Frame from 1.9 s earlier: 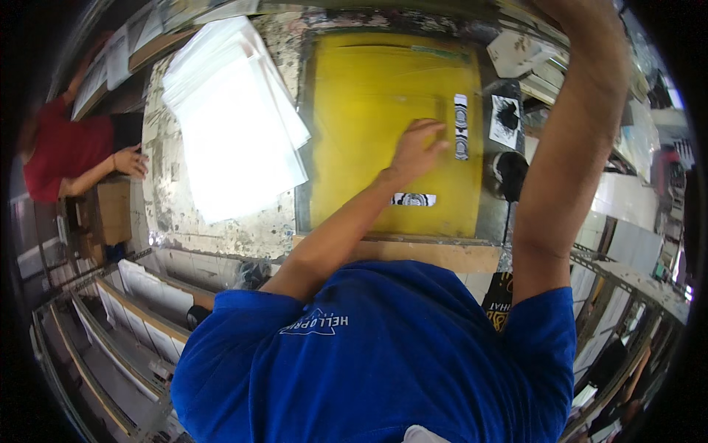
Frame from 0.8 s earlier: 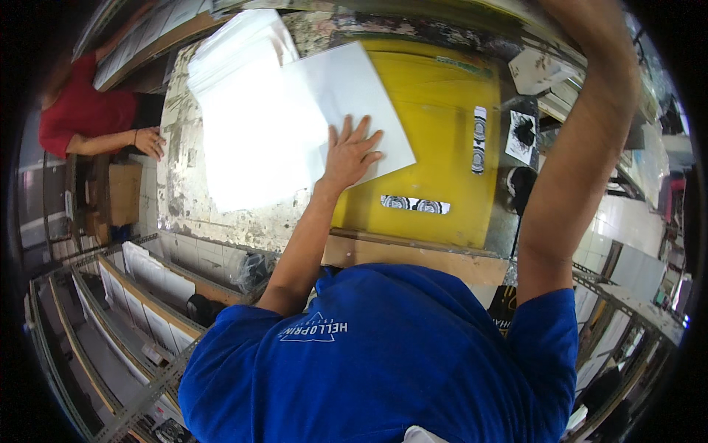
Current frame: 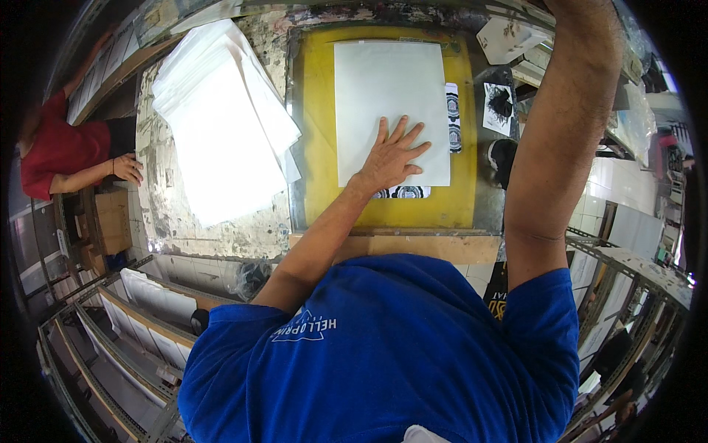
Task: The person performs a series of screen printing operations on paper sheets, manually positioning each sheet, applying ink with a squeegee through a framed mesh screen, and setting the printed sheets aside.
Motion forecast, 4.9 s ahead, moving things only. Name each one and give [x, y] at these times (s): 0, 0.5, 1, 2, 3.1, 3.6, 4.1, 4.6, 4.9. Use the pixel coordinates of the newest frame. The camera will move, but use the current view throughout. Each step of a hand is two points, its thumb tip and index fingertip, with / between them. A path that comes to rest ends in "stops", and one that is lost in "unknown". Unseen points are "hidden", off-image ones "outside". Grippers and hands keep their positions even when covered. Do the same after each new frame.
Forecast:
red-framed mesh printing screen: [454, 3] hidden hidden [385, 102] [383, 103] [359, 80] outside outside outside
ink-stained red squeegee: hidden hidden hidden [398, 149] [394, 59] [384, 143] hidden hidden hidden
white paper sheet: [392, 113] [390, 113] [386, 117] hidden hidden [354, 186] [354, 186] [370, 94] [283, 111]
left hand: [420, 172]/[428, 145] [420, 171]/[427, 144] [418, 161]/[418, 125] [338, 211]/[305, 185] [340, 214]/[302, 188] [308, 175]/[247, 154] [332, 51]/[321, 40] [315, 53]/[312, 52] [220, 119]/[220, 117]
right hand: outside outside outside [397, 156]/[377, 124] [389, 63]/[368, 46] [402, 175]/[384, 115] outside outside unknown

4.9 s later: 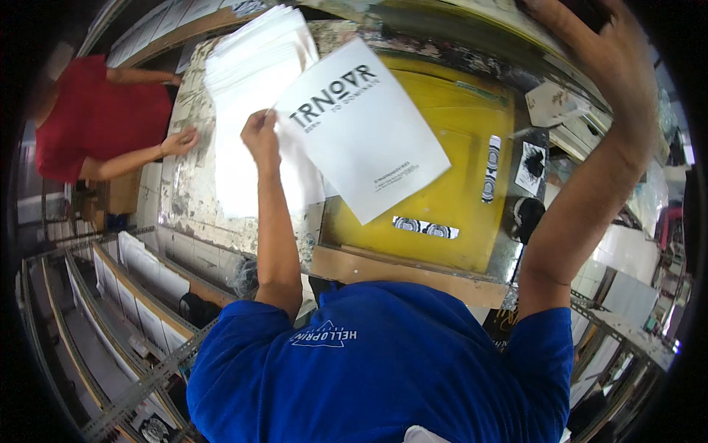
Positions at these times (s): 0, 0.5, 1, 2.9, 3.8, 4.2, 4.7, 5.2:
red-framed mesh printing screen: [465, 24] [437, 21] [436, 27] hidden hidden [440, 137] [434, 138] [430, 139]
ink-stained red squeegee: hidden hidden hidden hidden hidden [446, 177] [438, 191] [454, 80]
white paper sheet: [363, 131] [250, 170] [168, 187] hidden hidden hidden hidden hidden
white paper sheet: [249, 150] [257, 145] [263, 142] [436, 152] [438, 153] [420, 226] hidden hidden
left hand: [272, 113]/[271, 112] [195, 187]/[186, 191] [318, 181]/[309, 175] [456, 215]/[464, 184] [459, 209]/[466, 172] [370, 210]/[309, 151] [363, 233]/[341, 200] [363, 237]/[341, 205]
right hand: [505, 1]/outside [495, 11]/outside [493, 10]/outside unknown

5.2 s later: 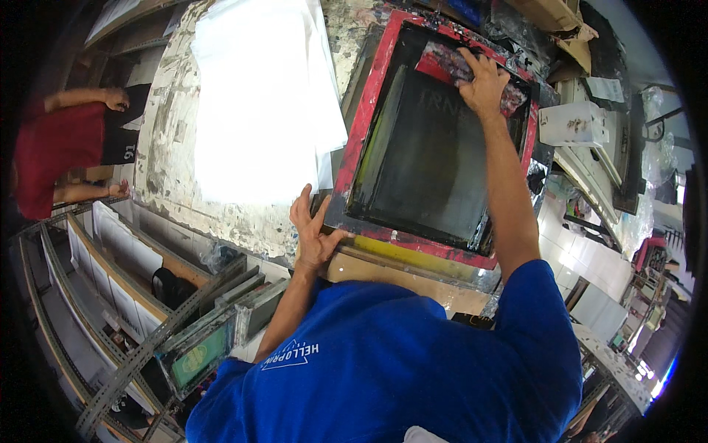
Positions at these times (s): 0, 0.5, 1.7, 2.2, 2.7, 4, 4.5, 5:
red-framed mesh printing screen: [436, 138] [438, 143] hidden hidden [542, 53] hidden hidden [573, 138]
ink-stained red squeegee: [470, 80] [485, 60] hidden hidden hidden hidden hidden hidden
white paper sheet: hidden hidden [441, 156] [419, 147] [242, 138] [104, 43] hidden hidden
white paper sheet: [257, 122] [257, 122] [257, 122] [257, 122] hidden [424, 132] [435, 145] [450, 164]
left hand: [351, 232]/[331, 197] [355, 234]/[327, 195] [413, 69]/[407, 60] [334, 65]/[331, 66] [169, 149]/[167, 152] [434, 195]/[451, 175] unknown
right hand: [462, 82]/[461, 49] [483, 63]/[486, 37] unknown

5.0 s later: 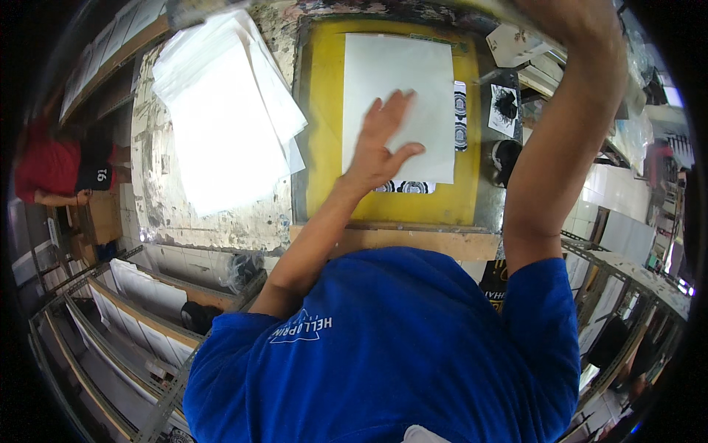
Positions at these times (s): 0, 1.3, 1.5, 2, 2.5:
red-framed mesh printing screen: [442, 3] [395, 96] [392, 97] [395, 99] [393, 69]
ink-stained red squeegee: hidden [406, 37] [402, 15] [416, 16] [393, 101]
left hand: [424, 150]/[413, 101] [337, 209]/[309, 181] [339, 211]/[309, 181] [338, 210]/[304, 182] [287, 149]/[236, 125]
right hand: outside [401, 44]/[384, 13] [397, 22]/outside [416, 13]/outside [447, 119]/[394, 53]

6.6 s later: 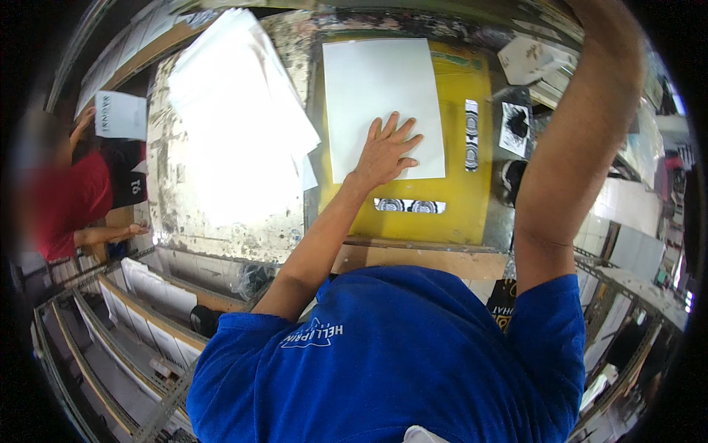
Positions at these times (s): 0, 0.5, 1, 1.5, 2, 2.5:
ink-stained red squeegee: hidden hidden hidden [415, 182] [417, 130] [413, 30]
white paper sheet: [383, 109] [411, 126] [412, 128] hidden hidden hidden
left hand: [415, 164]/[418, 137] [437, 187]/[445, 161] [430, 173]/[422, 132] [345, 221]/[312, 184] [348, 222]/[322, 194] [350, 226]/[320, 197]

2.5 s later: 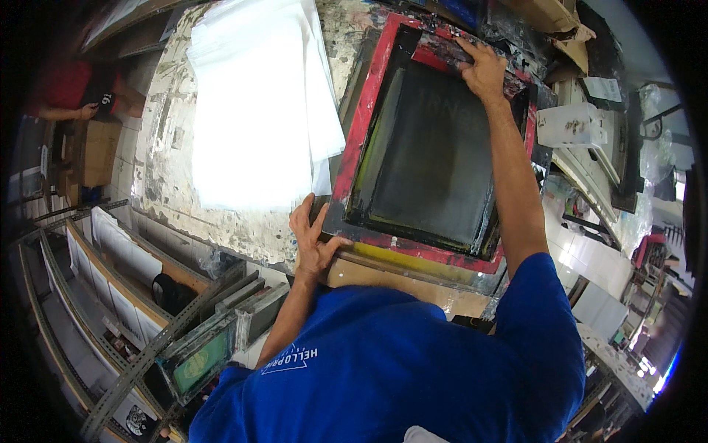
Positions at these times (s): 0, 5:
red-framed mesh printing screen: [434, 144] [477, 164]
ink-stained red squeegee: [467, 61] [476, 201]
left hand: [351, 241]/[329, 205] [367, 229]/[297, 134]
right hand: [460, 66]/[456, 37] [497, 216]/[510, 173]

